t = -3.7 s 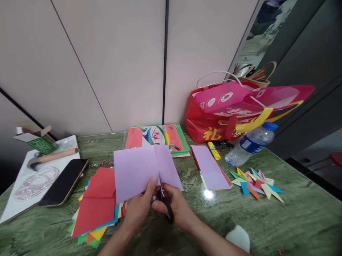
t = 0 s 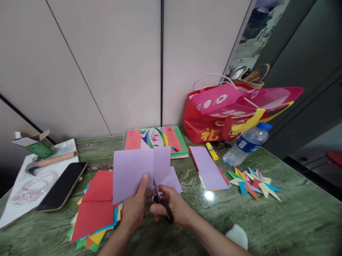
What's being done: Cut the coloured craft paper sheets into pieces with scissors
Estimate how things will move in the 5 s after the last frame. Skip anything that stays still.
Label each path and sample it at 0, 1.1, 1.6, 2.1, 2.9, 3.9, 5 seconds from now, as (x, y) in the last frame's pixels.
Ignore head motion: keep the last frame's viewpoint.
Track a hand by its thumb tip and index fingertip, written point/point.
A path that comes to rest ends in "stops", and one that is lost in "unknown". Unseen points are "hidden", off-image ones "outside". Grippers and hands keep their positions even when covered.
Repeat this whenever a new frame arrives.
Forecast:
black-handled scissors: (160, 199) (183, 177) (180, 179) (156, 205) (160, 202) stops
lilac paper sheet: hidden (153, 194) (151, 172) (130, 166) (140, 172) stops
right hand: (150, 213)/(151, 200) (171, 172)/(170, 170) (172, 173)/(173, 172) (147, 232)/(147, 205) (148, 220)/(148, 201) (149, 221)/(149, 202) (149, 216)/(151, 203)

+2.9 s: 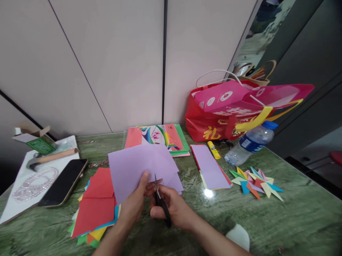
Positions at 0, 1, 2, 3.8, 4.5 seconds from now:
left hand: (149, 172)/(154, 175) (149, 173)/(154, 177) (149, 173)/(155, 176) (150, 176)/(141, 169) (150, 176)/(145, 172)
right hand: (149, 219)/(149, 199) (150, 219)/(150, 200) (150, 215)/(151, 201) (150, 211)/(159, 196) (151, 207)/(155, 193)

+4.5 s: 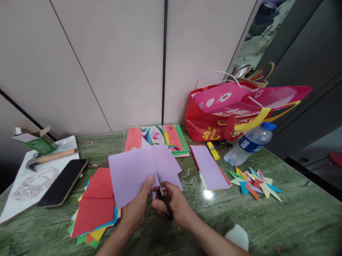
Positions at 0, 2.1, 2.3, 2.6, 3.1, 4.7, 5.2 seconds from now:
lilac paper sheet: (143, 172) hidden hidden (147, 175) (149, 172) (99, 191) (100, 191)
right hand: (151, 206)/(155, 193) (152, 200)/(154, 191) (152, 199)/(154, 192) (152, 198)/(153, 192) (153, 199)/(153, 194) (167, 197)/(161, 186) (173, 195)/(162, 186)

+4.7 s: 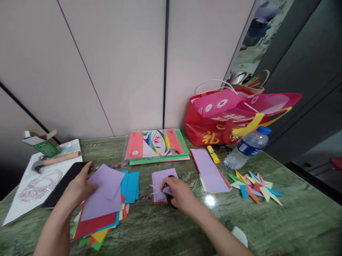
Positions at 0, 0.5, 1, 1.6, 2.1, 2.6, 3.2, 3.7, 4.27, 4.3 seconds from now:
black-handled scissors: (166, 192) (166, 192) (165, 191) (165, 190) (168, 188) (170, 185) (183, 178) (179, 178) stops
creased lilac paper sheet: (162, 182) (162, 182) (162, 182) (162, 182) (163, 184) (163, 184) (157, 171) (155, 173) (154, 175) (154, 175)
left hand: (97, 182)/(92, 162) (135, 179)/(138, 171) (152, 186)/(151, 176) (153, 185)/(150, 173) (156, 184)/(154, 176) (160, 190)/(164, 185) (149, 173)/(146, 168) (148, 171)/(146, 162) (155, 182)/(153, 177) (155, 181)/(153, 177)
right hand: (168, 199)/(162, 188) (175, 197)/(163, 189) (171, 197)/(162, 188) (169, 197)/(162, 188) (168, 195)/(165, 185) (165, 193)/(167, 181) (173, 173)/(181, 165) (167, 178)/(172, 173) (169, 176)/(174, 170) (170, 175)/(175, 168)

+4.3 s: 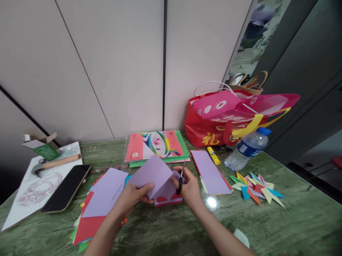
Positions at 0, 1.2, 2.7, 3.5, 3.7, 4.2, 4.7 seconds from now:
black-handled scissors: (181, 178) (161, 202) stops
creased lilac paper sheet: (154, 178) hidden (147, 172) stops
right hand: (171, 177)/(175, 171) (151, 215)/(151, 200) (153, 219)/(153, 200) (152, 219)/(154, 202) (151, 217)/(155, 202) (152, 214)/(152, 200) (154, 210)/(152, 201)

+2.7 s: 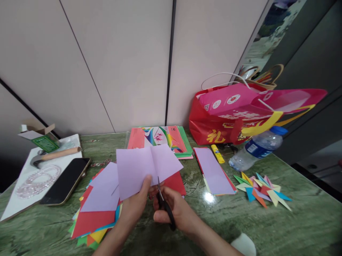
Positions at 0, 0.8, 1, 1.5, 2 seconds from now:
right hand: (154, 221)/(154, 199) (153, 221)/(155, 201) (151, 219)/(156, 201) (153, 216)/(153, 199) (155, 211)/(153, 199)

